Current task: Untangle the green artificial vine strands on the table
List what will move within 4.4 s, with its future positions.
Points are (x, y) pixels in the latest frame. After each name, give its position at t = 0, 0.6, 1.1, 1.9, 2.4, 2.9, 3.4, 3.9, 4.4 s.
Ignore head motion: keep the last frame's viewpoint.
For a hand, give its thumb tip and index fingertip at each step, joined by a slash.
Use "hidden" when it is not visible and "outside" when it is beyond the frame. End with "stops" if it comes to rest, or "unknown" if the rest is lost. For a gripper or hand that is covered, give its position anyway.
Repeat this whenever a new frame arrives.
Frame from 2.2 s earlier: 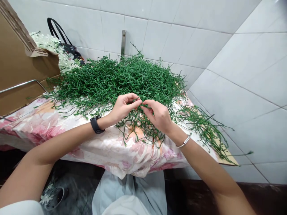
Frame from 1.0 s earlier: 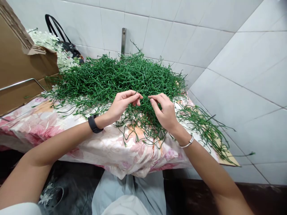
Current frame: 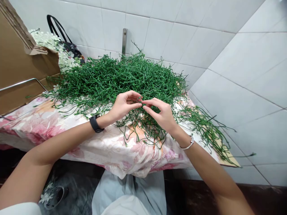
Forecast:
green artificial vine strand: (142, 103) (142, 105) (143, 108) (143, 105) (143, 103) (144, 103) (142, 102) (144, 107) (147, 106)
left hand: (143, 106)/(142, 98) (138, 106)/(144, 100) (141, 109)/(147, 103) (142, 108)/(144, 101) (143, 104)/(142, 98) (145, 107)/(144, 98) (142, 107)/(143, 98) (143, 107)/(143, 99) (144, 107)/(148, 103)
right hand: (145, 107)/(142, 103) (145, 108)/(142, 103) (143, 110)/(146, 106) (147, 106)/(145, 104) (149, 106)/(144, 104) (149, 107)/(144, 104) (149, 110)/(141, 104) (147, 110)/(147, 111) (148, 103)/(149, 112)

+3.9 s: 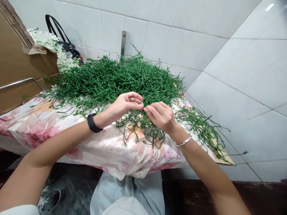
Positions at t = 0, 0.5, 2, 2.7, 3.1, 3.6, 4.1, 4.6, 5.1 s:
green artificial vine strand: (143, 107) (147, 107) (140, 101) (142, 104) (144, 104) (143, 107) (143, 105) stops
left hand: (142, 107)/(142, 99) (143, 107)/(148, 104) (139, 99)/(137, 95) (143, 104)/(140, 100) (145, 105)/(142, 99) stops
right hand: (146, 111)/(146, 111) (147, 104)/(148, 112) (147, 104)/(146, 101) (140, 111)/(144, 108) (143, 108)/(144, 107) (144, 110)/(145, 113) (145, 109)/(144, 108) (143, 109)/(144, 105) (140, 112)/(143, 104)

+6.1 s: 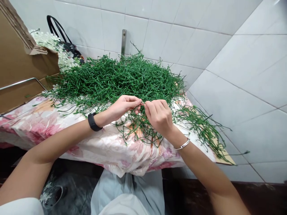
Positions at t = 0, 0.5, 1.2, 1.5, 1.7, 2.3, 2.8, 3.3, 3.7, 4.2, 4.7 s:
green artificial vine strand: (143, 104) (143, 104) (142, 102) (143, 104) (144, 104) (144, 102) (144, 101) (142, 99) (146, 105) (154, 97) (159, 95)
left hand: (143, 101)/(142, 106) (143, 103)/(141, 104) (142, 101)/(140, 103) (143, 102)/(140, 103) (143, 102)/(141, 104) (142, 102)/(140, 103) (142, 98)/(141, 100) (139, 95)/(139, 99) (145, 103)/(144, 108) (141, 104)/(145, 98) (142, 108)/(147, 99)
right hand: (145, 107)/(145, 105) (146, 105)/(145, 111) (145, 105)/(145, 103) (145, 106)/(143, 109) (146, 103)/(146, 111) (144, 107)/(145, 101) (152, 99)/(148, 104) (163, 96)/(172, 79) (152, 100)/(150, 90) (169, 88)/(166, 86) (182, 85)/(176, 80)

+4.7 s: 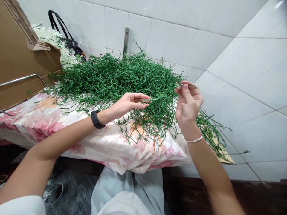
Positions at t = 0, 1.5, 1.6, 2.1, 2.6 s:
left hand: (146, 107)/(151, 99) (155, 136)/(151, 135) (156, 138)/(151, 135) (149, 135)/(146, 128) (143, 119)/(139, 120)
right hand: (186, 85)/(181, 81) (229, 135)/(228, 133) (228, 137)/(227, 135) (220, 132)/(219, 128) (126, 129)/(119, 113)

